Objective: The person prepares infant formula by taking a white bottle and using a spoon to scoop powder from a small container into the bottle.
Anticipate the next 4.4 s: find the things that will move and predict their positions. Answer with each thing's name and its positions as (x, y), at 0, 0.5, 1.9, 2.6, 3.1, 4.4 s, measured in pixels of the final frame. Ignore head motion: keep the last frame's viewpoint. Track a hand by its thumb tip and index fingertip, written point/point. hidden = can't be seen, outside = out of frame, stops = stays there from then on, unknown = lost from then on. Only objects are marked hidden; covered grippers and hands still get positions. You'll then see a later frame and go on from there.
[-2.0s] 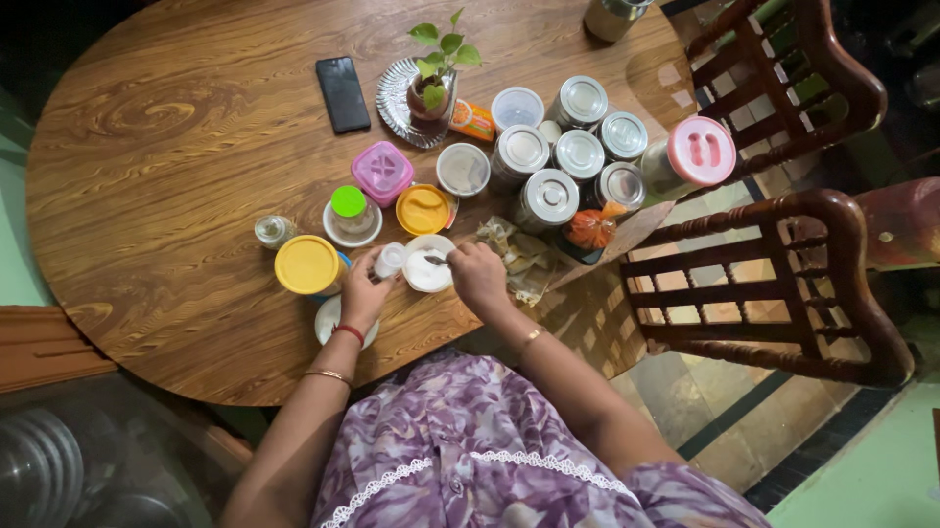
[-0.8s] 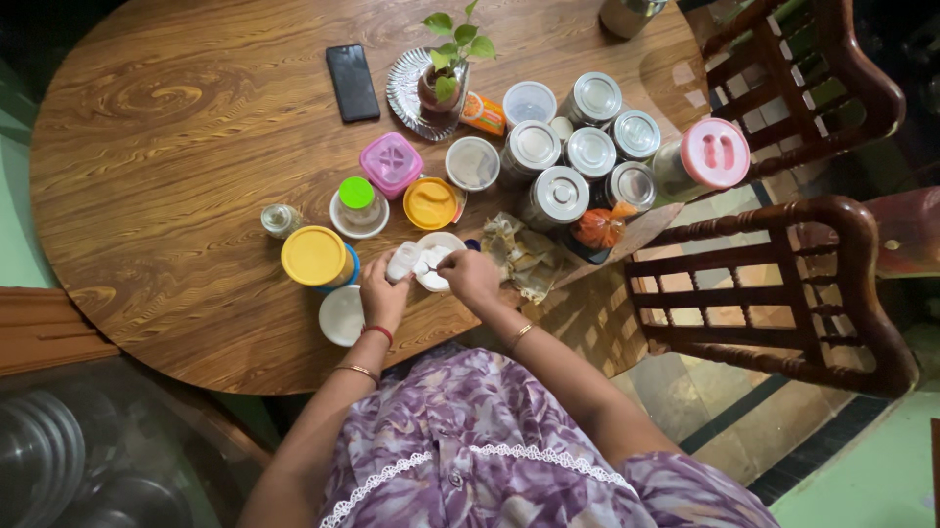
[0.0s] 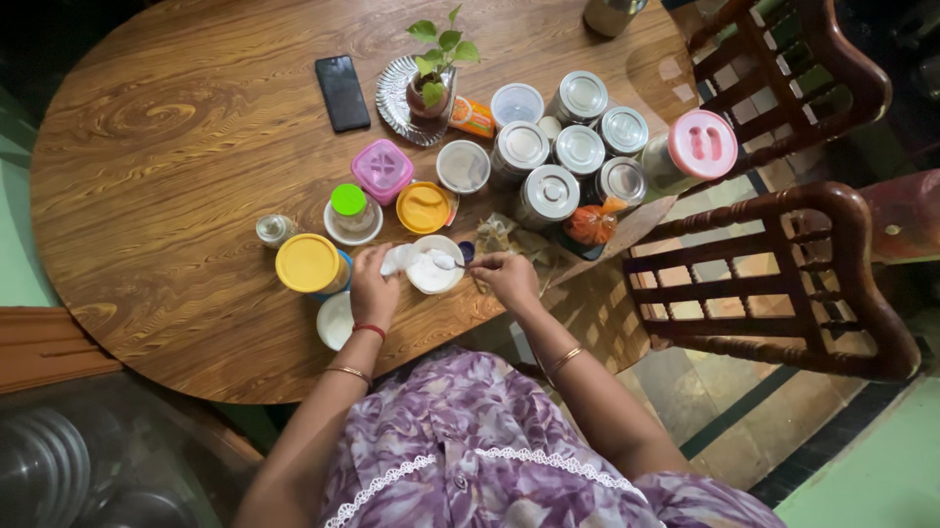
small white bottle: (397, 260) (418, 260) (392, 266) (390, 273) (390, 277) (393, 267)
small metal spoon: (455, 265) (451, 260) (447, 259) (452, 259) (480, 263) (449, 256)
round white powder container: (435, 264) (435, 264) (438, 258) (436, 275) (454, 270) (433, 267)
left hand: (392, 273)/(389, 245) (411, 273)/(413, 243) (395, 279)/(384, 253) (391, 285)/(379, 259) (390, 291)/(380, 264) (395, 281)/(384, 255)
right hand: (472, 271)/(474, 266) (465, 267)/(466, 262) (465, 252)/(468, 238) (457, 266)/(459, 254) (482, 273)/(486, 263) (455, 257)/(461, 248)

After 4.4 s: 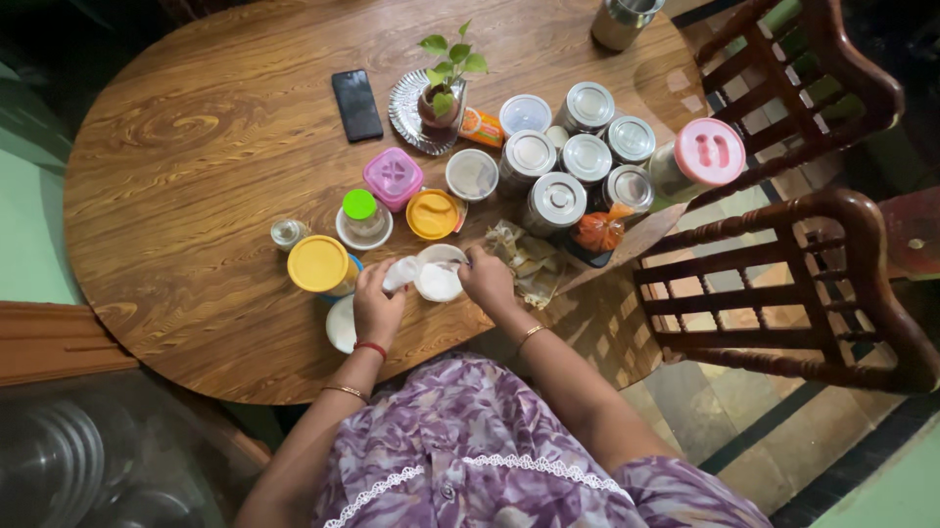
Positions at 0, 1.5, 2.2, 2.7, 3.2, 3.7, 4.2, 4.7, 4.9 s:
small metal spoon: (457, 263) (430, 278) (433, 272) (449, 264) (454, 263) (462, 264) (439, 269) (458, 263) (462, 267)
left hand: (403, 286)/(392, 260) (401, 305)/(395, 281) (398, 298)/(392, 273) (400, 284)/(388, 260) (402, 281)/(399, 252) (397, 281)/(399, 254) (408, 282)/(411, 254) stops
right hand: (463, 263)/(469, 255) (445, 275)/(448, 274) (445, 267)/(447, 265) (467, 266)/(469, 266) (472, 263)/(476, 263) (480, 265)/(483, 263) (445, 270)/(447, 263) (477, 269)/(478, 263) (480, 271)/(480, 266)

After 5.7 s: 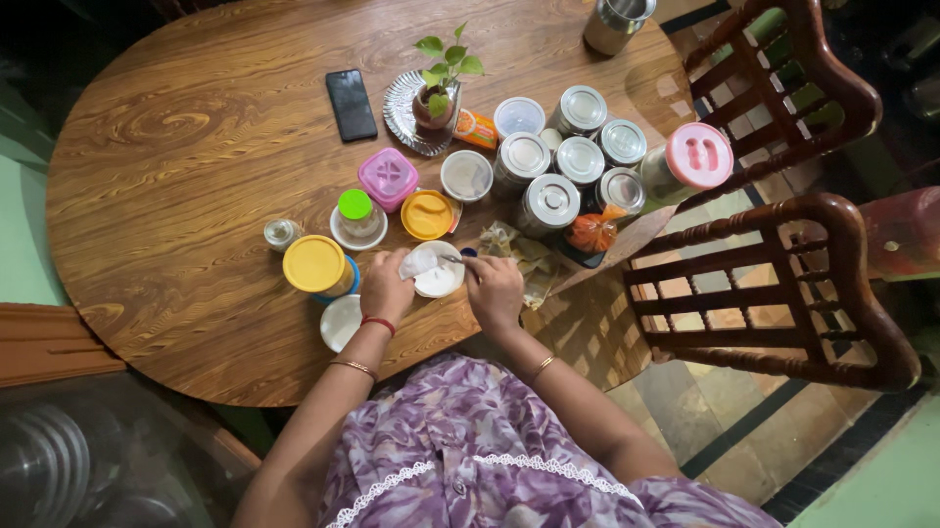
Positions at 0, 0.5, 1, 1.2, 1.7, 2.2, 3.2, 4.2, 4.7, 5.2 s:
small white bottle: (417, 263) (406, 258) (402, 263) (399, 273) (403, 280) (403, 278) (415, 267) (400, 275) stops
small metal spoon: (457, 260) (446, 267) (435, 261) (433, 265) (427, 275) (434, 273) (429, 266) hidden hidden (436, 270)
left hand: (409, 278)/(407, 251) (412, 275)/(401, 248) (407, 278)/(398, 251) (405, 284)/(397, 260) (405, 295)/(398, 268) (402, 291)/(396, 267) (416, 285)/(409, 255) (406, 288)/(392, 269) stops
right hand: (466, 271)/(464, 262) (458, 272)/(456, 266) (447, 261)/(443, 257) (444, 263)/(446, 263) (436, 272)/(438, 272) (443, 270)/(443, 271) (440, 274)/(431, 266) (443, 269)/(444, 272) (427, 277)/(437, 274) (440, 270)/(445, 269)

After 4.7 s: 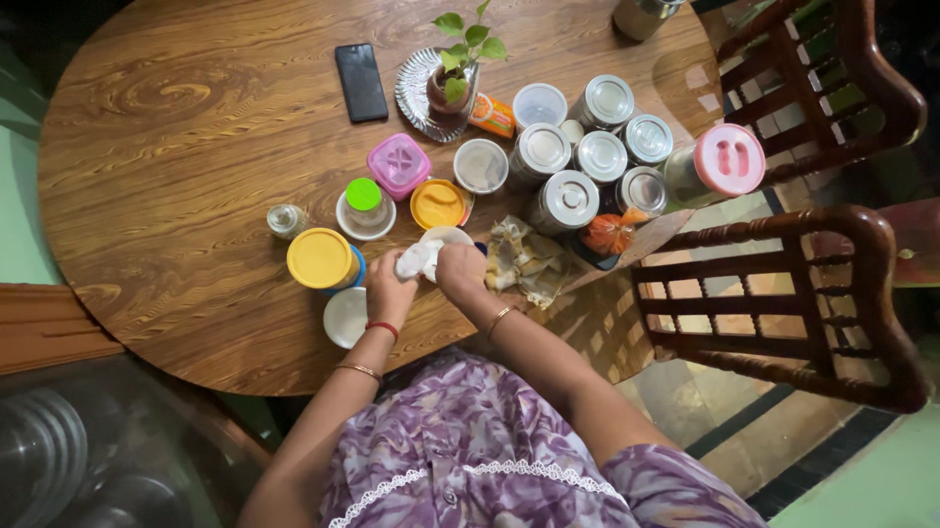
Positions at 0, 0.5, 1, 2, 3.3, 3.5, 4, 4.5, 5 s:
small white bottle: (411, 263) (409, 260) (410, 258) (440, 244) (434, 244) (431, 245) (412, 249) stops
small metal spoon: hidden (448, 261) (465, 255) (462, 242) (472, 256) (469, 251) (445, 236) (437, 240) (434, 260)
left hand: (418, 276)/(404, 254) (413, 271)/(400, 251) (416, 271)/(401, 248) (435, 261)/(433, 232) (443, 261)/(432, 230) (440, 263)/(429, 234) (424, 265)/(410, 238) stops
right hand: (437, 267)/(447, 264) (452, 261)/(457, 260) (476, 255)/(480, 255) (467, 247)/(471, 242) (483, 257)/(482, 250) (482, 253)/(481, 248) (456, 236)/(453, 236) (446, 245)/(448, 250) (435, 260)/(450, 259)

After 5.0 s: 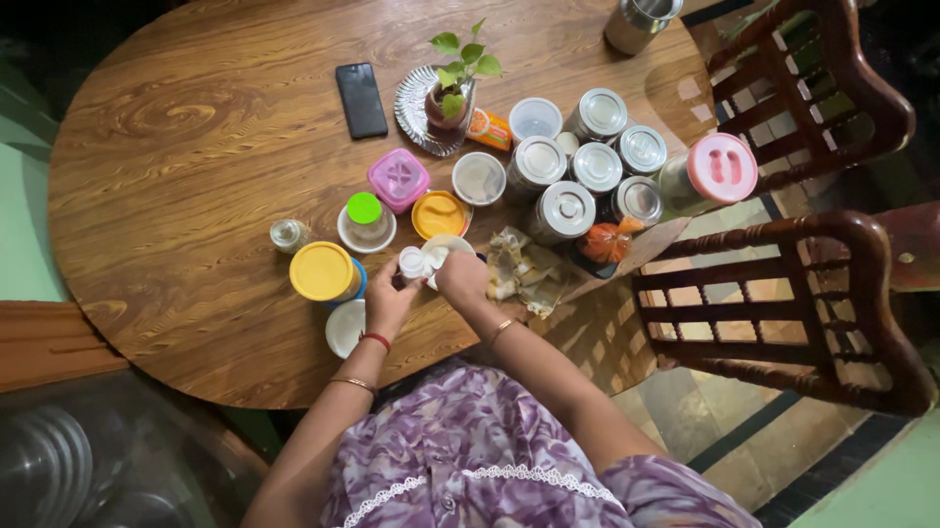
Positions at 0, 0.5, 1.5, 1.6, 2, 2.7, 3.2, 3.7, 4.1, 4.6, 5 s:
small white bottle: (411, 264) (409, 267) (434, 260) (433, 260) (430, 265) (412, 271) (416, 269) (409, 268) (414, 267) stops
small metal spoon: (435, 271) (453, 262) (454, 262) (452, 264) (461, 262) (439, 262) (434, 278) (445, 276) (462, 264) (446, 259) (455, 259)
right hand: (436, 271)/(451, 270) (466, 263)/(466, 262) (462, 266)/(465, 258) (459, 269)/(459, 259) (474, 268)/(476, 257) (451, 262)/(451, 262) (443, 271)/(451, 270) (463, 268)/(466, 267) (480, 262)/(485, 259) (454, 259)/(455, 253) (478, 263)/(478, 255)

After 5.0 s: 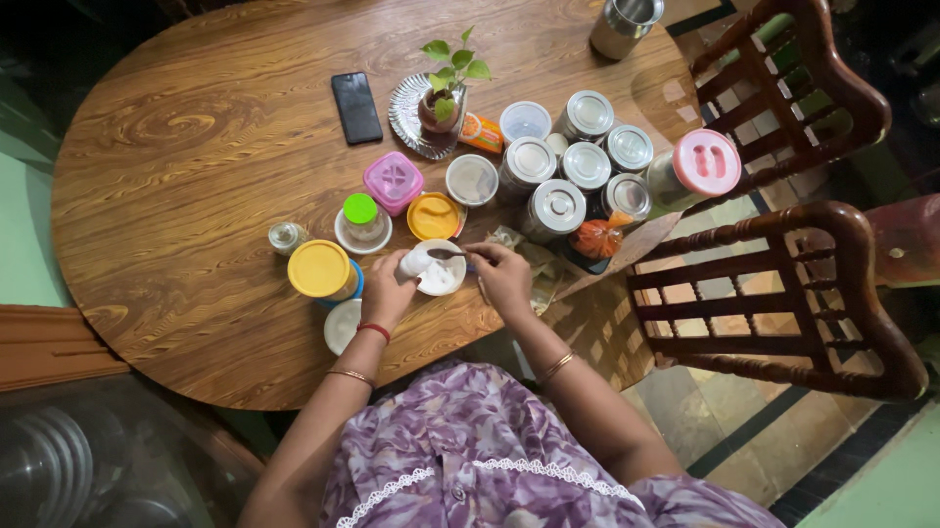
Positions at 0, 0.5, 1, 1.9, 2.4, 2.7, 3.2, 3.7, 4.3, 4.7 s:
small white bottle: (414, 263) (414, 263) (414, 261) (398, 262) (397, 274) (406, 280) (404, 277) (403, 271) (417, 269) (414, 267)
small metal spoon: (449, 254) (454, 270) (459, 256) (453, 263) (434, 262) (429, 266) (431, 278) (452, 269) (447, 263) (439, 263)
right hand: (472, 257)/(472, 249) (467, 267)/(467, 262) (475, 264)/(477, 259) (462, 269)/(461, 265) (445, 265)/(440, 260) (437, 271)/(433, 269) (440, 272)/(443, 273) (468, 266)/(468, 268) (462, 260)/(460, 259) (449, 270)/(446, 263)

